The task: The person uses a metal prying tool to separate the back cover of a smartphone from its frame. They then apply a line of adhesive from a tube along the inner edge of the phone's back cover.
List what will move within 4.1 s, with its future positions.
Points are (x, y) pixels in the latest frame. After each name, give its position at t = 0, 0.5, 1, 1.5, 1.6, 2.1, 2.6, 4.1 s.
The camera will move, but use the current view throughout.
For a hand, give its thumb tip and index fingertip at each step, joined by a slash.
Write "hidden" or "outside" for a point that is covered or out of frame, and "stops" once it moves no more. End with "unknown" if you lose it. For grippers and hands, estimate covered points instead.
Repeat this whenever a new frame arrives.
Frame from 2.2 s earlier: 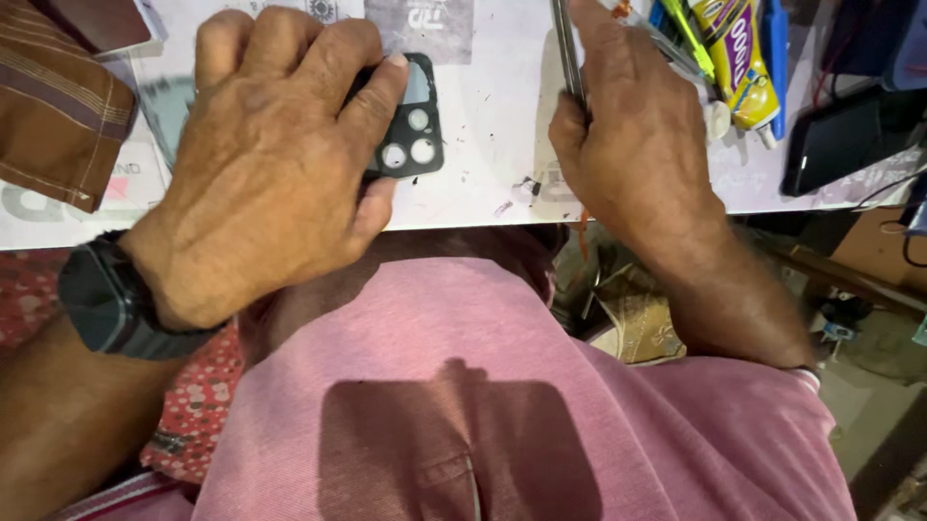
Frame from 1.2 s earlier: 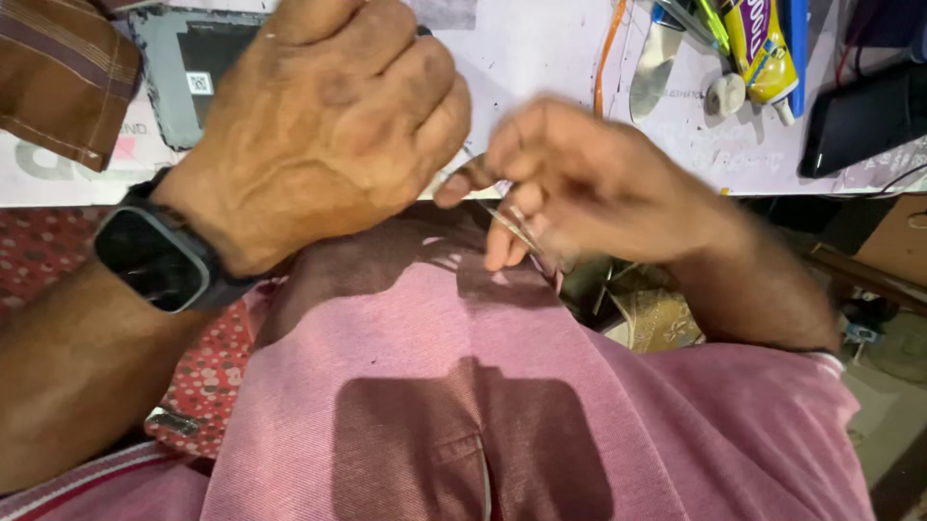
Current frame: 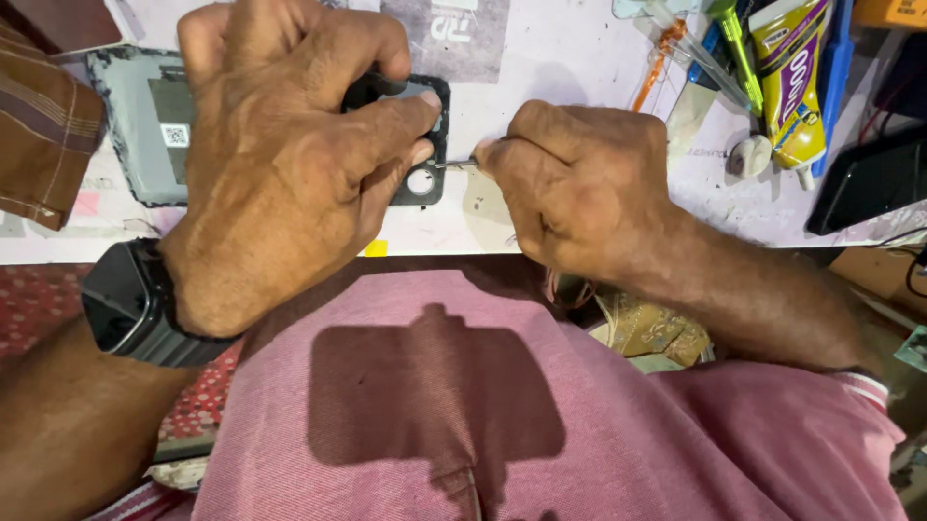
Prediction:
right hand: (493, 160)/(491, 155) (499, 168)/(498, 164) (502, 160)/(491, 149) (491, 147)/(518, 170) (506, 178)/(500, 166) (494, 145)/(518, 170) (502, 183)/(498, 168) (483, 178)/(491, 179)

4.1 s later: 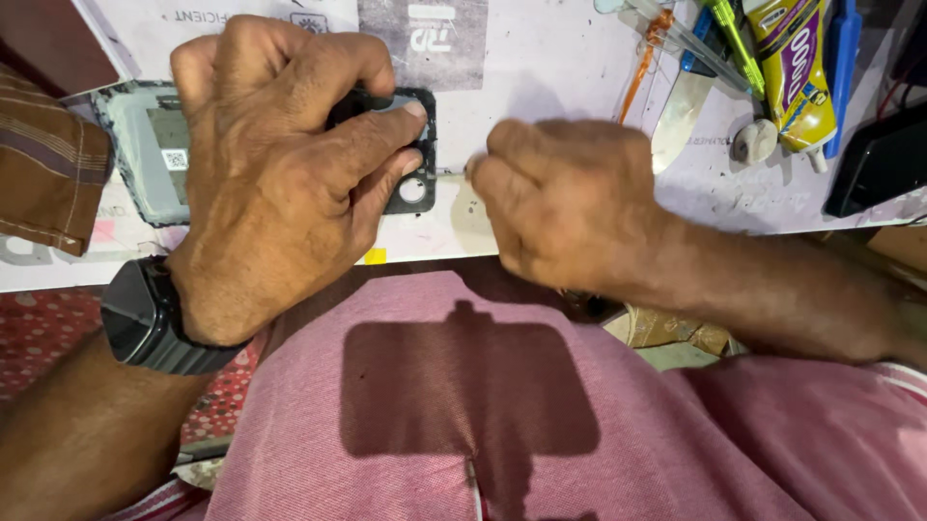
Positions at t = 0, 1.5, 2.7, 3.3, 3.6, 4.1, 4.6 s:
metal tweezers (prying tool): (468, 174) (469, 128) (477, 112) (465, 108) (460, 118) (466, 114) (459, 92)
left hand: (410, 164)/(411, 124) (406, 167)/(403, 123) (412, 173)/(390, 134) stops
right hand: (481, 171)/(488, 171) (492, 125)/(489, 134) (506, 126)/(504, 120) (488, 122)/(488, 105) (483, 130)/(488, 130) (487, 120)/(493, 123) (492, 113)/(490, 106)

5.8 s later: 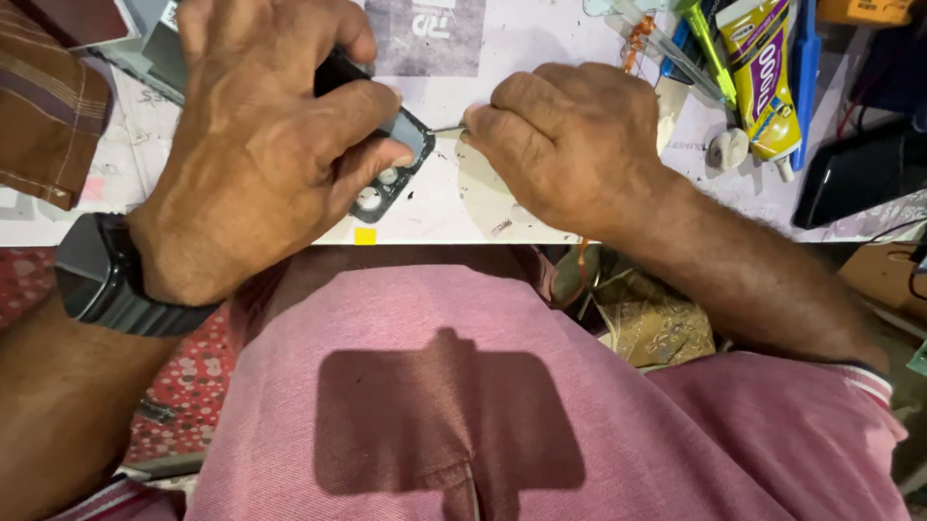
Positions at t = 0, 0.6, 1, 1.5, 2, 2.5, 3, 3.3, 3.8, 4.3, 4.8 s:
smartphone back cover: (265, 84) (278, 85) (284, 87) (289, 82) (288, 79) (293, 76) (297, 71) (293, 68) stops
metal tweezers (prying tool): (465, 129) (450, 119) (459, 127) (469, 128) (449, 109) (473, 140) (475, 140) (474, 135) (467, 123) (463, 122) (462, 114)
left hand: (403, 164)/(386, 120) (395, 147)/(389, 122) (400, 150)/(379, 126) (401, 147)/(375, 125) (403, 145)/(379, 123) (388, 141)/(370, 118) (384, 138)/(369, 118) (383, 133)/(369, 114) (394, 134)/(372, 116) stops
right hand: (477, 137)/(481, 124) (463, 127)/(472, 123) (476, 134)/(485, 122) (470, 128)/(489, 125) (473, 121)/(486, 120) (472, 133)/(495, 141) (479, 141)/(501, 142) (472, 134)/(498, 140) (474, 132)/(488, 135) (470, 133)/(483, 130) (468, 120)/(487, 118)

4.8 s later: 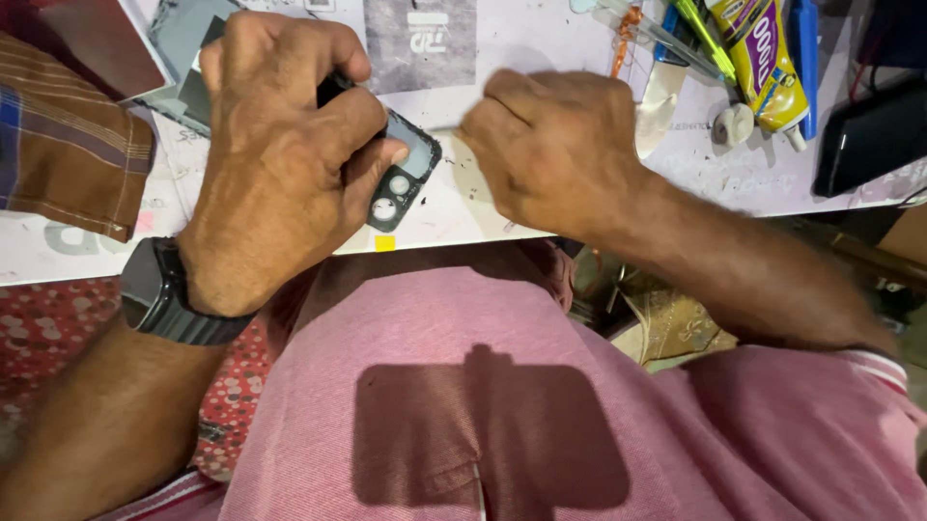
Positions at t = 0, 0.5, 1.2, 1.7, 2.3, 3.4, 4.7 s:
smartphone back cover: (290, 106) (284, 116) (283, 116) (287, 118) (304, 117) (281, 131) (287, 102)
metal tweezers (prying tool): (458, 130) (595, 55) (582, 70) (548, 100) (548, 100) (548, 100) (448, 164)
left hand: (398, 157)/(370, 143) (398, 156)/(354, 119) (371, 144)/(347, 142) (343, 121)/(350, 112) (343, 119)/(361, 106) (366, 154)/(341, 126) (392, 145)/(369, 130)
right hand: (464, 135)/(483, 131) (477, 149)/(435, 124) (461, 175)/(440, 153) (476, 229)/(466, 170) (426, 269)/(431, 214) (557, 149)/(536, 118) (454, 161)/(481, 178)

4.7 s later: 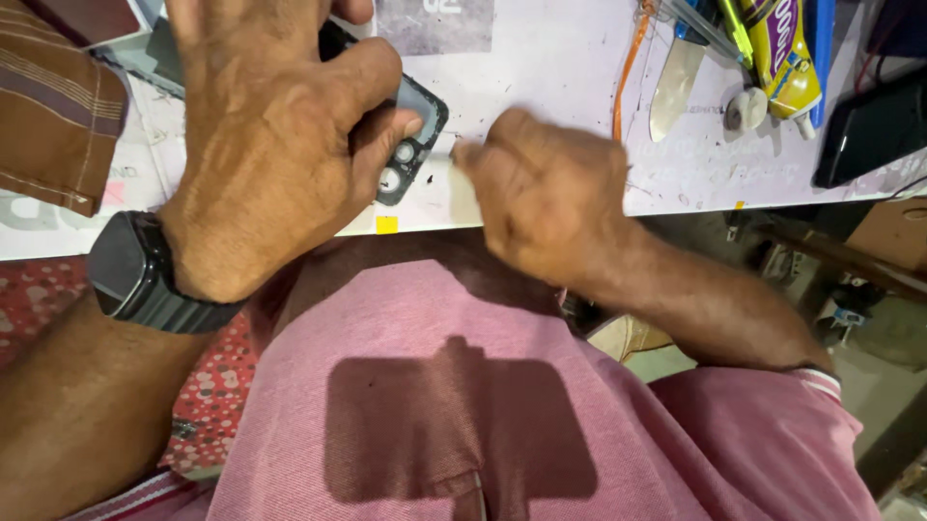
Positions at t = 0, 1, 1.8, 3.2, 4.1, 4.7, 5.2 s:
smartphone back cover: (282, 75) (274, 79) (274, 81) (297, 61) (309, 71) (300, 63) (303, 79)
metal tweezers (prying tool): (455, 155) (471, 129) (465, 110) (542, 48) (542, 48) (542, 48) (446, 123)
left hand: (396, 130)/(373, 112) (407, 144)/(373, 117) (402, 139)/(368, 117) (373, 139)/(357, 104) (374, 133)/(358, 99) (352, 116)/(341, 108) (340, 134)/(354, 107)
right hand: (460, 151)/(487, 171) (482, 139)/(483, 128) (492, 129)/(489, 123) (432, 176)/(415, 116) (425, 192)/(390, 155) (446, 203)/(447, 187) (484, 94)/(477, 89)

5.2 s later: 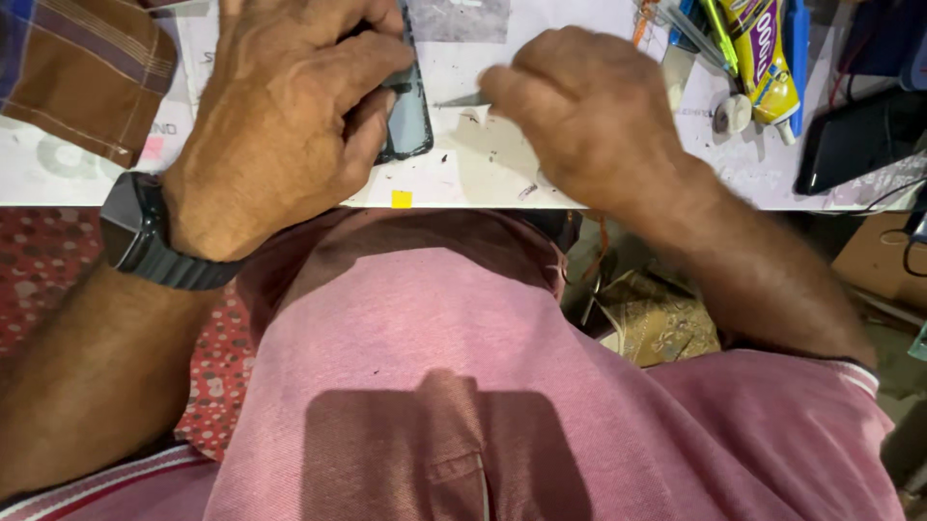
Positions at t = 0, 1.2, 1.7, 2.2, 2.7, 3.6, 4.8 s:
smartphone back cover: (348, 51) (353, 44) (358, 37) (356, 38) (344, 28) (317, 6) (321, 7)
metal tweezers (prying tool): (475, 100) (460, 120) (463, 113) (461, 128) (454, 88) (436, 33) (442, 12)
left hand: (376, 107)/(392, 79) (394, 95)/(379, 43) (389, 102)/(377, 60) (396, 103)/(381, 57) (392, 106)/(365, 56) (386, 117)/(355, 61) (384, 116)/(361, 59)
right hand: (507, 82)/(500, 77) (476, 126)/(470, 111) (483, 120)/(477, 112) (478, 117)/(486, 129) (480, 103)/(476, 98) (453, 52)/(467, 50) (467, 32)/(467, 24)

